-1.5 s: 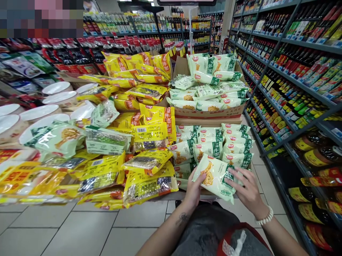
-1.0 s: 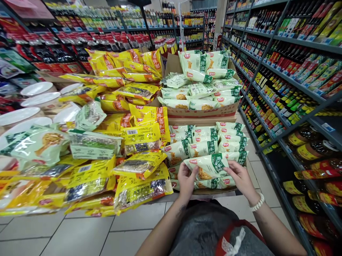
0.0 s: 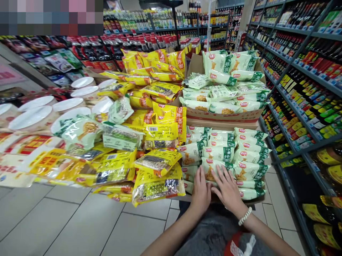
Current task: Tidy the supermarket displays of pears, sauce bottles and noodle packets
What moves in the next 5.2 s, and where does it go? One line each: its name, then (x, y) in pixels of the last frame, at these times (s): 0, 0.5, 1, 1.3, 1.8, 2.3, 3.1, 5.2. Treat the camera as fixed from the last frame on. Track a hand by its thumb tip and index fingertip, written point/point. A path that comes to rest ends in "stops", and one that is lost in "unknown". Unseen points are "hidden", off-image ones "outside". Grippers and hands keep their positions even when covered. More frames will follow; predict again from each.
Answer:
pale green noodle packet: (122, 137) (122, 137) (122, 137) (122, 137) (114, 139) (180, 195) (217, 167) (193, 182)
left hand: (208, 179)/(201, 165) (176, 233)/(186, 212) (110, 220)/(124, 214) (96, 174)/(102, 164) (106, 139)/(93, 140) (139, 217)/(143, 217) (184, 202)/(191, 199) unknown
right hand: (214, 184)/(212, 170) (201, 168)/(197, 159) (187, 148)/(191, 142) (187, 154)/(188, 141) (196, 167)/(193, 152) (207, 168)/(187, 178) (223, 175)/(225, 165) (194, 181)/(204, 176)

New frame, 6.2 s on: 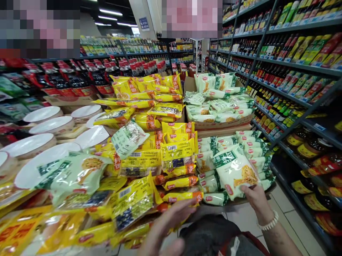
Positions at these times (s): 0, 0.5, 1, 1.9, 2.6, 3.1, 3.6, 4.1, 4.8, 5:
pale green noodle packet: (227, 174) (227, 174) (227, 174) (235, 175) (239, 174) stops
pale green noodle packet: (236, 171) (222, 177) (209, 187) (209, 167) (208, 162) stops
pale green noodle packet: (129, 139) (129, 139) (129, 139) (129, 139) (129, 139) (130, 135) (173, 156) (253, 173) (214, 175) (214, 175)
left hand: (200, 222)/(200, 196) (230, 186)/(220, 181) (223, 193)/(210, 193) (206, 166)/(210, 161) (208, 165)/(207, 164) (129, 146)/(119, 138) (169, 174)/(167, 164) (229, 207)/(228, 197) (220, 201)/(220, 196) (218, 202)/(220, 195)
right hand: (239, 185)/(241, 166) (246, 187)/(244, 186) (243, 188)/(241, 187) (243, 172)/(237, 167) (223, 178)/(212, 175) (212, 185)/(201, 176) (218, 172)/(212, 162) (257, 169)/(257, 164) (219, 173)/(220, 168) (221, 172)/(220, 169)

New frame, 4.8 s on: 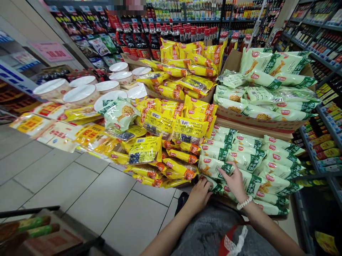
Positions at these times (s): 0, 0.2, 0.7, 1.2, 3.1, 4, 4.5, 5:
pair of pale green noodle packets: (119, 112) (119, 112) (119, 112) (119, 112) (175, 134) (235, 141) (233, 139) (226, 141)
left hand: (210, 193)/(212, 188) (206, 192)/(210, 188) (215, 175)/(224, 165) (212, 173)/(220, 164) (187, 145)/(173, 126) (260, 145)/(236, 133) (282, 152)/(263, 137) (341, 166)/(317, 156)
right hand: (219, 168)/(224, 165) (221, 169)/(223, 165) (238, 173)/(237, 167) (250, 177)/(247, 179) (331, 236)/(325, 223) (325, 205)/(315, 194) unknown

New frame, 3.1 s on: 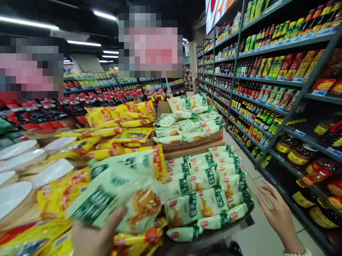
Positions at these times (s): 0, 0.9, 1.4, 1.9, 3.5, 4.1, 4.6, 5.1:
pair of pale green noodle packets: (119, 196) (195, 162) (194, 159) (190, 162) stops
pale green noodle packet: (167, 120) (167, 120) (167, 120) (167, 120) hidden (167, 108) (176, 102) (172, 103)
left hand: (124, 203)/(105, 191) (202, 158)/(182, 159) (217, 156)/(199, 152) (239, 148)/(224, 150) unknown
right hand: (260, 196)/(257, 189) (254, 175)/(247, 172) unknown

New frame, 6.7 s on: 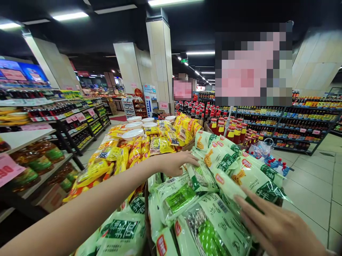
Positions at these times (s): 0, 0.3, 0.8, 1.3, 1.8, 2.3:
pale green noodle packet: (199, 174) (200, 155) (201, 143) (202, 146) stops
pale green noodle packet: (234, 191) (244, 191) (243, 193) (244, 193) (247, 190) (248, 188)
left hand: (185, 169)/(200, 168) (193, 145)/(194, 145) (195, 134)/(200, 134) (203, 139)/(204, 136) (232, 172)/(226, 173) (236, 170)/(224, 168)
right hand: (249, 213)/(232, 198) (263, 199)/(250, 186) (262, 198)/(250, 186) (262, 196)/(254, 186) (279, 208)/(282, 204) (284, 208)/(287, 222)

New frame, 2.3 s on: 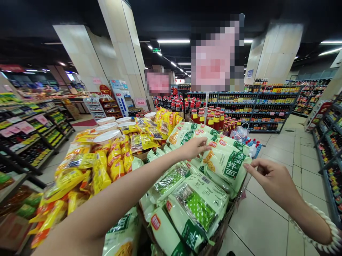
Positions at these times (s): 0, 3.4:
left hand: (213, 148)/(203, 148) (185, 227)/(210, 185)
right hand: (243, 164)/(248, 175) (220, 213)/(217, 180)

